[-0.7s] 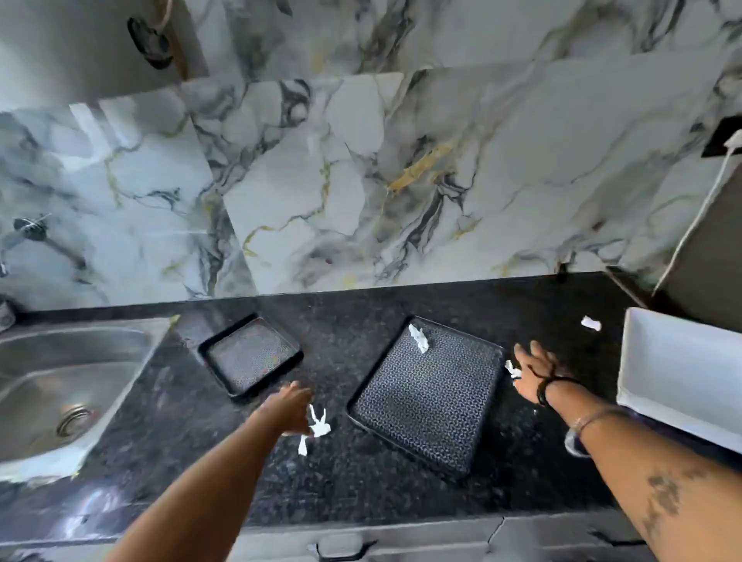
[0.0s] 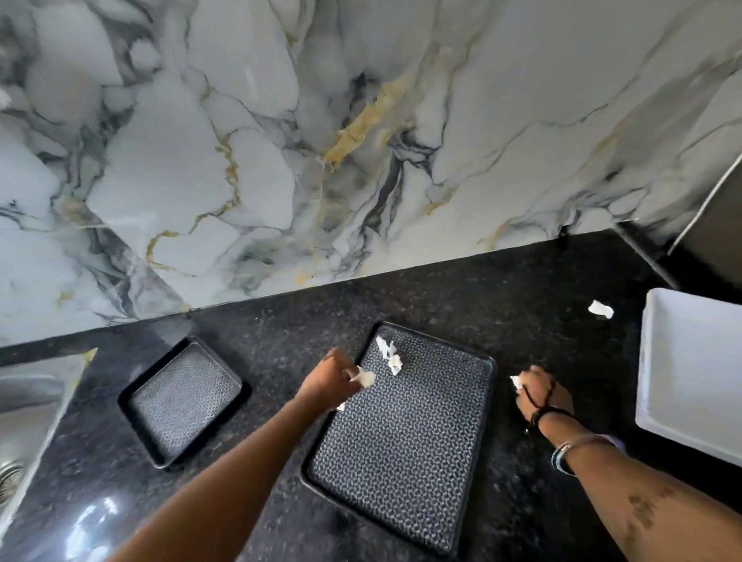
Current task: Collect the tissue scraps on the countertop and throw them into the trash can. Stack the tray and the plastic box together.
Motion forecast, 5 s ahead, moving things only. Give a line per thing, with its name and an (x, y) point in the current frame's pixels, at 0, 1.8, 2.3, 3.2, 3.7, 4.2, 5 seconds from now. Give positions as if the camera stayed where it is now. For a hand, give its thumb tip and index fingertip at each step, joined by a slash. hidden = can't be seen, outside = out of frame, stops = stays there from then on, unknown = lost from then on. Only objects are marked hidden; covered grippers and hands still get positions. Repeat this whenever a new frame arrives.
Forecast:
crumpled white tissue scrap: (363, 378) outside hidden hidden hidden hidden hidden
large black patterned tray: (401, 435) (401, 435) (401, 435) (406, 466) (414, 509) stops
small black patterned tray: (181, 401) (181, 401) (181, 401) (181, 401) (181, 401) (245, 353) (397, 459)
white plastic box: (698, 373) (698, 373) (698, 373) (698, 373) (698, 373) (472, 384) (395, 448)
left hand: (360, 386)/(353, 384) outside (616, 557)/(607, 539) (313, 468)/(305, 461) unknown
right hand: (521, 392)/(520, 388) outside outside (505, 460)/(511, 466) unknown

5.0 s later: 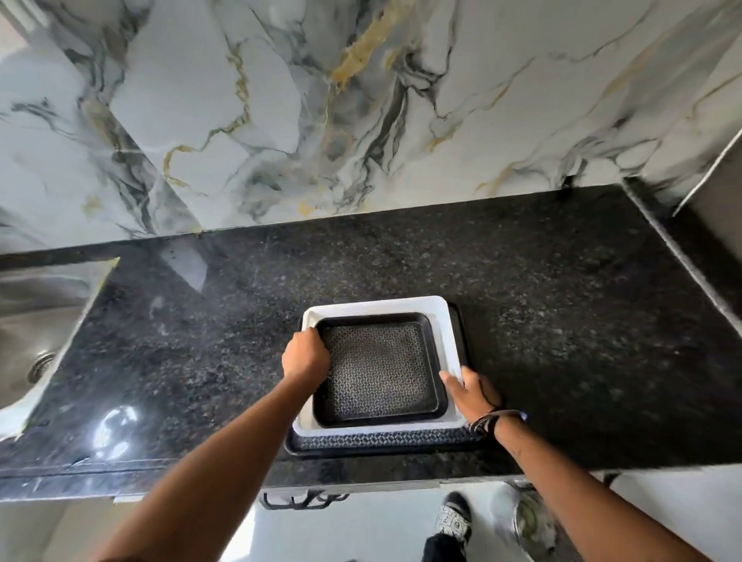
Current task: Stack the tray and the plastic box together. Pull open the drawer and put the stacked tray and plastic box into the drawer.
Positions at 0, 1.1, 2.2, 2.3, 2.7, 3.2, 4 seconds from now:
large black patterned tray: (380, 440) (380, 440) (380, 440) (390, 427) outside outside outside
small black patterned tray: (377, 369) hidden (368, 378) (370, 377) (286, 526) outside (296, 545)
white plastic box: (378, 365) (405, 351) (405, 351) (401, 343) (349, 465) outside (297, 546)
wire basket drawer: hidden (365, 492) outside outside outside outside outside
left hand: (312, 351)/(312, 349) (264, 464)/(245, 414) (295, 369)/(298, 391) (302, 373)/(292, 400) (184, 499)/(186, 519) outside outside
right hand: (441, 373)/(448, 388) (267, 541)/(294, 521) (463, 366)/(471, 389) (443, 359)/(462, 372) (387, 527)/(406, 533) outside outside

